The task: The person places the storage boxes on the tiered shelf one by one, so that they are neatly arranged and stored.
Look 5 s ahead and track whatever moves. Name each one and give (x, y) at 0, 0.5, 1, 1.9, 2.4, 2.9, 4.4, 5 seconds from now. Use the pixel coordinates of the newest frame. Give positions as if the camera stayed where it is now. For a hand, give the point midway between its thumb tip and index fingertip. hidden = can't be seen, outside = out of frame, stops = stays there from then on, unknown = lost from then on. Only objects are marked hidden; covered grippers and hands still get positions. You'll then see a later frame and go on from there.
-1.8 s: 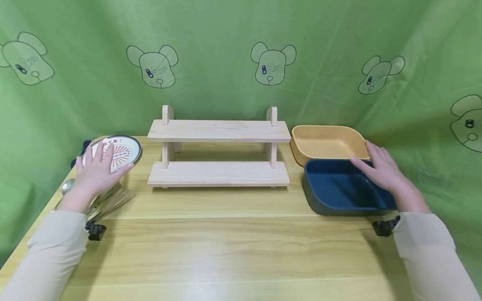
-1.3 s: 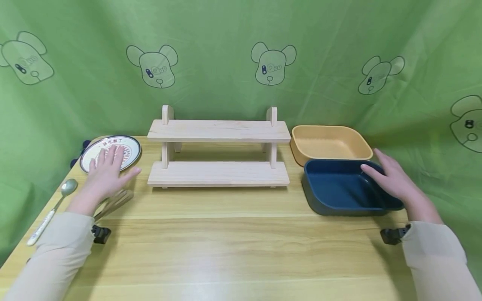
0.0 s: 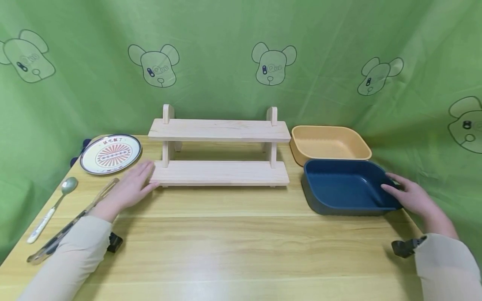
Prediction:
dark blue plastic storage box: (349, 187) (349, 187) (349, 187) (353, 188) (356, 182) (360, 176) (304, 129) (276, 117)

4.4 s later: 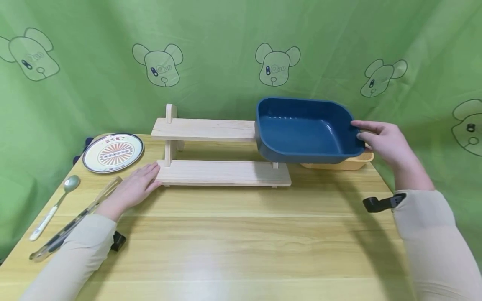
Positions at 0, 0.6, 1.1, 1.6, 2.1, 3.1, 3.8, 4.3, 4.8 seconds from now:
dark blue plastic storage box: (307, 130) (280, 118) (251, 115) (235, 110) (227, 112) stops
right hand: (364, 128) (336, 114) (307, 107) (291, 105) (280, 106) (280, 106) (280, 106) (279, 106) (287, 104)

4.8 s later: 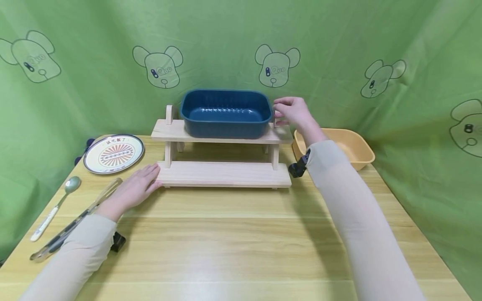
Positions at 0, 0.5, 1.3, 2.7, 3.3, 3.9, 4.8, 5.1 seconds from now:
right hand: (286, 105) (304, 103) (348, 116) (383, 153) (379, 155) (375, 153) (372, 156) (373, 157)

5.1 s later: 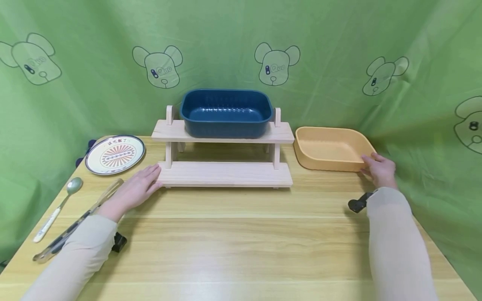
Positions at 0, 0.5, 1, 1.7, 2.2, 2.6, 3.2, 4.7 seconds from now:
yellow plastic storage box: (334, 149) (333, 151) (333, 153) (334, 154) (338, 146) (341, 138) (345, 122) (300, 158)
right hand: (376, 155) (377, 158) (378, 161) (381, 163) (385, 158) (387, 149) (394, 137) (358, 153)

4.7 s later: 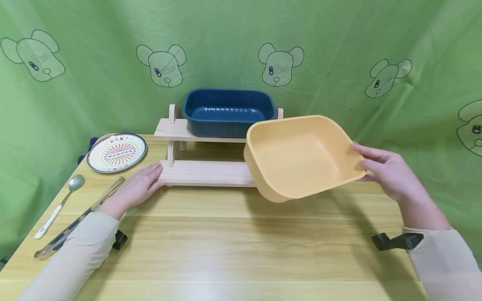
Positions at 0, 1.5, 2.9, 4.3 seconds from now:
yellow plastic storage box: (303, 159) (249, 183) (247, 180) (239, 175)
right hand: (361, 155) (304, 176) (302, 172) (295, 174)

